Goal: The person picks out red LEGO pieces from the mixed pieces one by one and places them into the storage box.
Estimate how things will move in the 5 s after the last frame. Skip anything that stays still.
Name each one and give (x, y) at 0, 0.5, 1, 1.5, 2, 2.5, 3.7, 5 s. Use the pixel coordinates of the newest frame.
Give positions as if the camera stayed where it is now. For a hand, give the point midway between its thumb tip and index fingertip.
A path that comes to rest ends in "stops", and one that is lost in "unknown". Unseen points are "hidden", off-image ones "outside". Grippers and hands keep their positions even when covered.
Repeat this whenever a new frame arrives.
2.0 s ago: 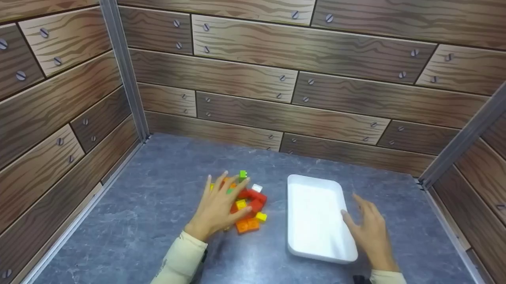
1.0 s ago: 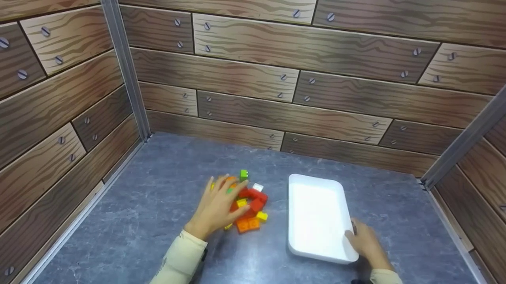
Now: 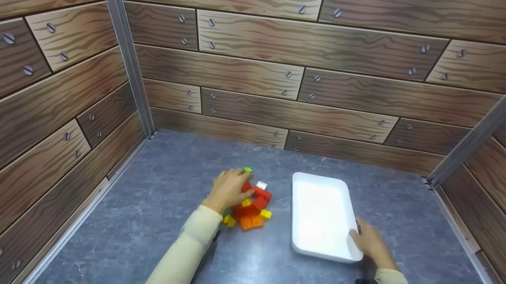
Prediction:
small red square LEGO brick: (247, 187) (247, 187) (247, 187) (253, 182) (264, 181) (280, 184) (309, 193) (331, 195)
left hand: (261, 186) (260, 189) (259, 191) (264, 185) (276, 187) (292, 189) (320, 200) (339, 199)

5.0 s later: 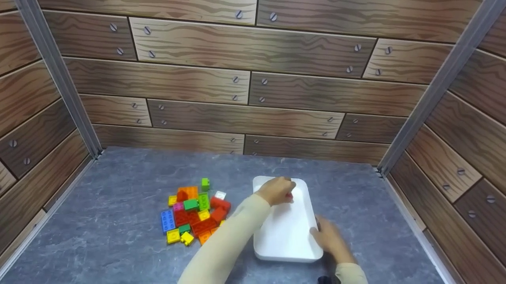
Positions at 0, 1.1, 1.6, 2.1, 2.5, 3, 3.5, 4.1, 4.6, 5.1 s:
small red square LEGO brick: (289, 195) (299, 201) (297, 199) stops
left hand: (298, 198) (306, 198) (305, 197) (288, 181) (264, 176) (238, 176) (210, 180) (195, 195) stops

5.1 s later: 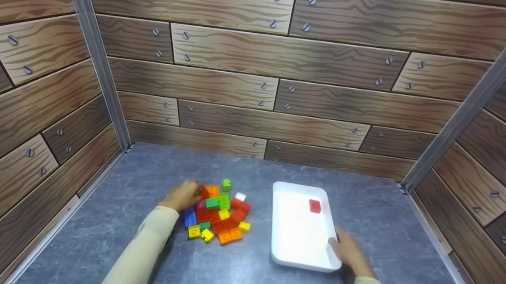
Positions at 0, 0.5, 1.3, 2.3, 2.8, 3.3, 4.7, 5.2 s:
small red square LEGO brick: (203, 192) (204, 191) (215, 180) (266, 184) (284, 187) (298, 190) (310, 198) (308, 204)
left hand: (214, 195) (214, 194) (230, 183) (279, 188) (297, 191) (308, 194) (317, 203) (311, 205)

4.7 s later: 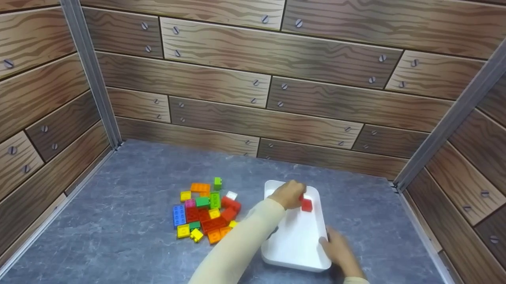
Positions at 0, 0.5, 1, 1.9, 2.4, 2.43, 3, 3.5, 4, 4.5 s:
small red square LEGO brick: (301, 197) (299, 203) (297, 206) stops
left hand: (308, 202) (303, 204) (303, 207) (310, 201) (284, 194) (282, 193) (253, 194) (246, 202) (246, 206) (248, 194)

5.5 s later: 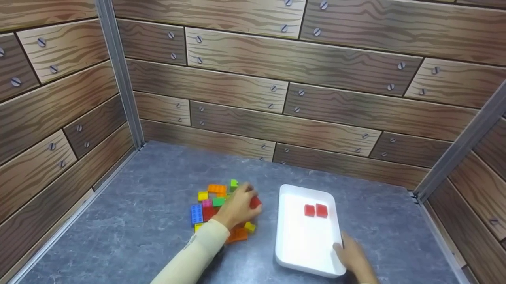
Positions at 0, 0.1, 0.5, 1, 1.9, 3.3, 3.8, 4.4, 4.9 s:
long red LEGO brick: (255, 202) (256, 202) (265, 199) (286, 200) (298, 208) hidden hidden hidden (294, 208)
left hand: (267, 202) (268, 202) (278, 201) (298, 202) (308, 209) (311, 208) (316, 208) (317, 201) (311, 198)

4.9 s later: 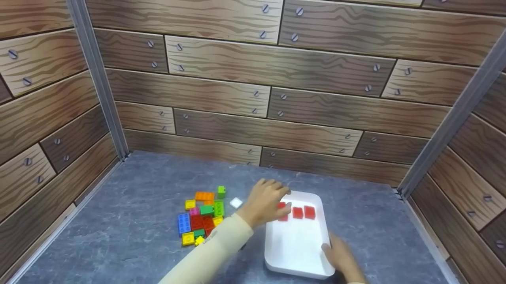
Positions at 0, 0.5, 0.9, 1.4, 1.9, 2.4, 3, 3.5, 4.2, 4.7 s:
red LEGO brick: hidden hidden hidden hidden hidden (236, 222) (237, 221) (243, 213) (257, 212) (271, 213)
left hand: (297, 200) (280, 200) (268, 197) (257, 210) (247, 217) (243, 223) (246, 223) (253, 213) (267, 211) (279, 214)

